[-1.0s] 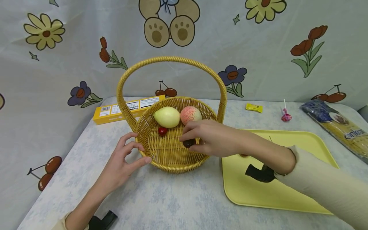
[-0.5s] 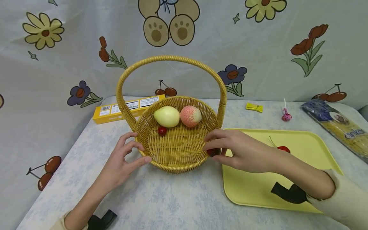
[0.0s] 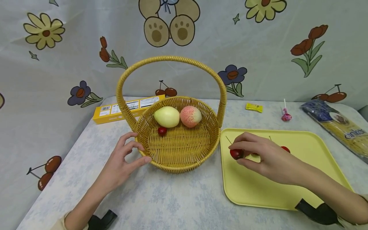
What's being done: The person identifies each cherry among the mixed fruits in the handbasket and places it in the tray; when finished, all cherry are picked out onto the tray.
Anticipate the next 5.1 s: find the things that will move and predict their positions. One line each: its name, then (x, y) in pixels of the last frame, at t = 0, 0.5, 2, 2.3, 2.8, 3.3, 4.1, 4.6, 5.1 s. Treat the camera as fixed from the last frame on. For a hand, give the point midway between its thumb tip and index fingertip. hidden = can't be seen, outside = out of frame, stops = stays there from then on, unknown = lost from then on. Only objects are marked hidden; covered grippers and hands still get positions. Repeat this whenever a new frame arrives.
dark red cherry: (236, 153) (253, 154) (255, 161) stops
right hand: (236, 159) (251, 156) (255, 164) (256, 163) (258, 163) (250, 157) (193, 135) (167, 134) (158, 137)

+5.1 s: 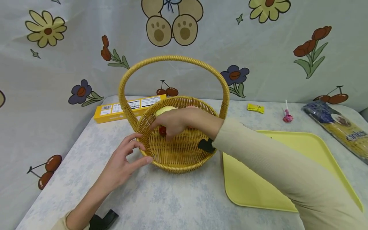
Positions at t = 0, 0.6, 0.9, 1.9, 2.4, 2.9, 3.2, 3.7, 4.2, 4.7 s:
red cherry: (163, 131) (163, 133) (163, 133) (178, 138) (206, 145) (254, 151) (270, 151) (283, 159) (284, 163) hidden
right hand: (160, 137) (164, 142) (164, 142) (178, 141) (204, 150) (249, 155) (265, 155) (281, 162) (283, 165) unknown

